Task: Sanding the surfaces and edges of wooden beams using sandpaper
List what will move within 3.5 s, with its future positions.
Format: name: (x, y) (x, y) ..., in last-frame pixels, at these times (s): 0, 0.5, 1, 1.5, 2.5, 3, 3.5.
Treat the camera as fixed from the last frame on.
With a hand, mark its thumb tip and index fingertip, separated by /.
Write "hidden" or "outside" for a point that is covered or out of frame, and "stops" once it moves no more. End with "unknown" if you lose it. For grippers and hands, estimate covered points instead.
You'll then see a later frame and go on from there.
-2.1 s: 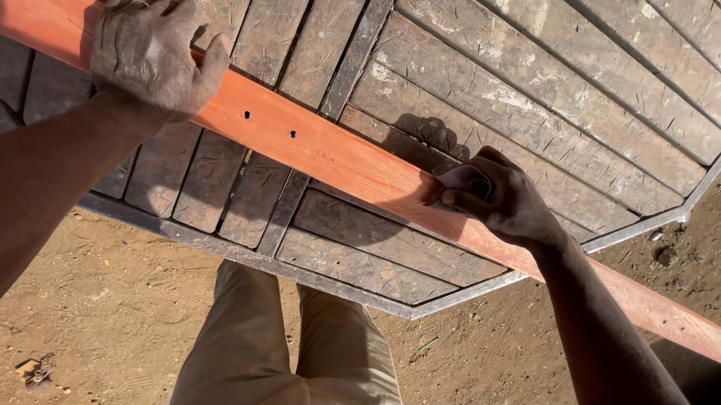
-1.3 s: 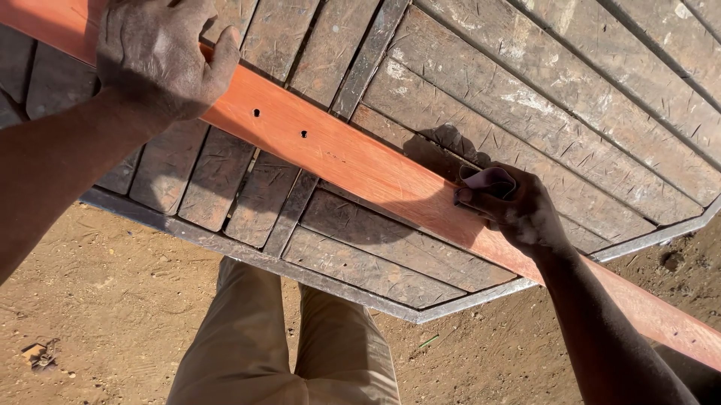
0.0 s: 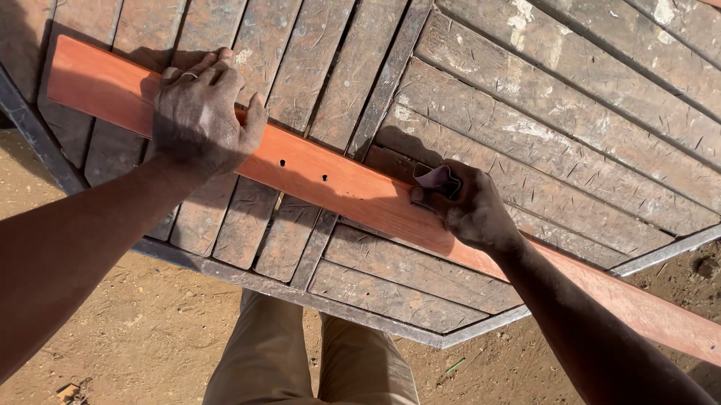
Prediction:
long orange wooden beam with drilled holes: (394, 209) (384, 207) (389, 210) (385, 210) (376, 205) (410, 225) (427, 226)
worn folded piece of sandpaper: (437, 182) (394, 161) (369, 148) (312, 123) (303, 170) (300, 180) (500, 283)
left hand: (255, 102)/(236, 70) (255, 96)/(232, 82) (251, 92)/(233, 70) (239, 85)/(226, 60) (244, 80)/(227, 70) (251, 91)/(222, 69) (260, 98)/(233, 89)
right hand: (415, 196)/(421, 189) (374, 176)/(377, 138) (348, 164)/(361, 148) (324, 150)/(307, 118) (278, 169)/(309, 145) (274, 175)/(309, 159) (480, 261)/(510, 278)

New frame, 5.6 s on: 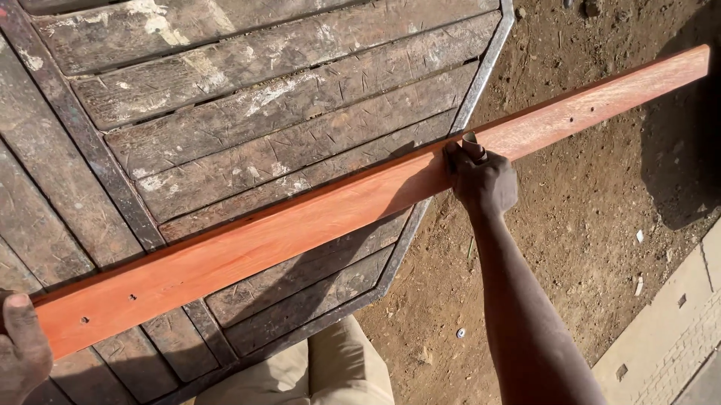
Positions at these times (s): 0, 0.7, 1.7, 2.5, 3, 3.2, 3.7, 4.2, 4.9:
long orange wooden beam with drilled holes: (360, 198) (350, 198) (342, 209) (339, 201) (337, 196) (338, 198) (336, 201) (341, 195) (349, 208)
worn folded piece of sandpaper: (470, 149) (425, 162) (453, 173) (327, 242) (309, 256) (429, 194) (388, 186) (292, 231) (339, 303)
left hand: (36, 298)/(37, 313) (25, 293)/(20, 314) (28, 290)/(21, 297) (17, 292)/(17, 295) (29, 291)/(25, 297) (23, 291)/(19, 305) (23, 290)/(23, 293) (22, 284)/(16, 296) (236, 301)/(220, 243)
right hand: (445, 146)/(451, 160) (415, 153)/(424, 189) (429, 160)/(426, 188) (324, 232)/(334, 248) (292, 250)/(305, 278) (406, 187)/(423, 221) (376, 185)/(383, 199) (294, 229)/(303, 224) (320, 309)/(331, 302)

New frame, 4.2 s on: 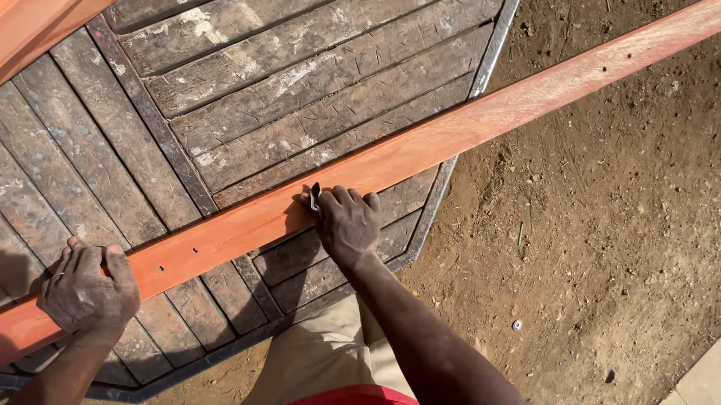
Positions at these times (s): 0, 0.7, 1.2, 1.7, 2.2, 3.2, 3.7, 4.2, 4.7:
long orange wooden beam with drilled holes: (360, 172) (365, 176) (375, 166) (328, 191) (274, 207) (274, 207) (274, 207) (274, 207) (297, 207)
worn folded piece of sandpaper: (313, 198) (358, 257) (462, 258) (482, 255) (477, 256) (609, 358) (570, 310) (509, 275) (509, 205)
left hand: (107, 250)/(103, 261) (267, 256)/(250, 204) (391, 193)/(409, 144) (254, 266)/(273, 221) (341, 280)/(323, 252) (638, 382)/(609, 358) (535, 305)/(518, 305) (472, 291)/(464, 283) (273, 183)/(243, 166)
right hand: (315, 195)/(323, 192) (340, 260)/(352, 258) (459, 237)/(451, 249) (493, 251)/(484, 241) (505, 248)/(480, 239) (631, 309)/(623, 306) (606, 300)/(568, 291) (528, 275)/(501, 258) (529, 244)/(513, 188)

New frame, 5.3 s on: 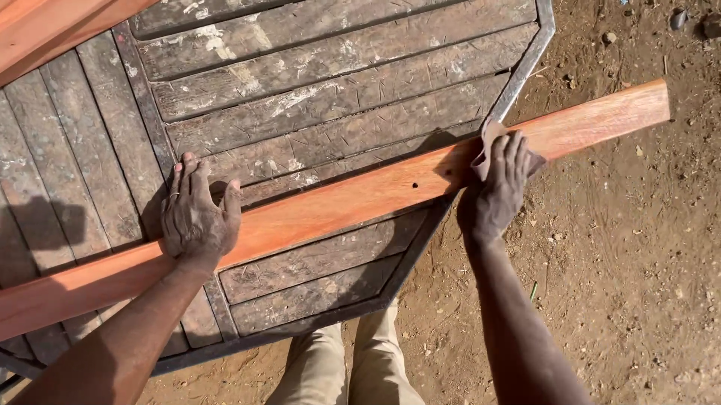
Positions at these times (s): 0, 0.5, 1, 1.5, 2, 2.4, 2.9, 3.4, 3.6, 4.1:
long orange wooden beam with drilled holes: (315, 214) (323, 210) (306, 215) (321, 206) (341, 204) (343, 204) (331, 205) (281, 223) (262, 228) (143, 270)
worn folded piece of sandpaper: (501, 152) (530, 135) (595, 120) (621, 91) (655, 96) (571, 131) (325, 283) (338, 168) (247, 158) outside
left hand: (237, 185)/(206, 163) (230, 185)/(207, 167) (219, 185)/(198, 169) (223, 185)/(205, 165) (222, 187)/(204, 165) (222, 184)/(202, 166) (223, 185)/(208, 168) (217, 185)/(191, 173) (218, 187)/(194, 170) (222, 182)/(194, 171)
right hand: (484, 171)/(491, 137) (508, 158)/(528, 123) (560, 139)/(571, 104) (606, 115)/(602, 83) (637, 119)/(635, 102) (570, 146)/(571, 118) (348, 286)/(323, 266) (349, 177)/(351, 185) (255, 162)/(258, 172) outside

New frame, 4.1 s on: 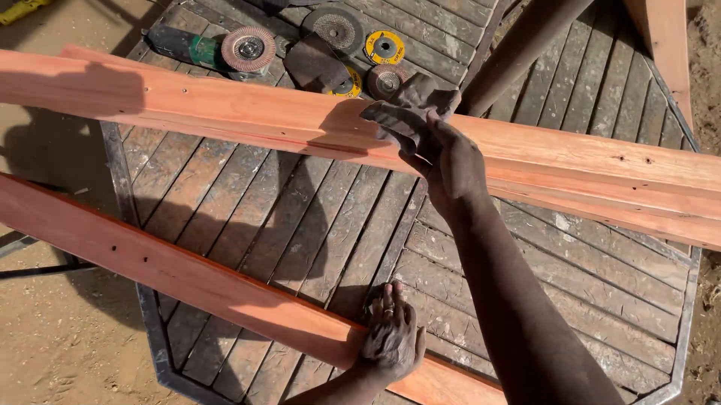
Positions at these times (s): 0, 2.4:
long orange wooden beam with drilled holes: (276, 315) (92, 225)
left hand: (424, 330)/(404, 302) (281, 89)/(279, 58)
right hand: (433, 123)/(414, 122) (406, 243)/(417, 220)

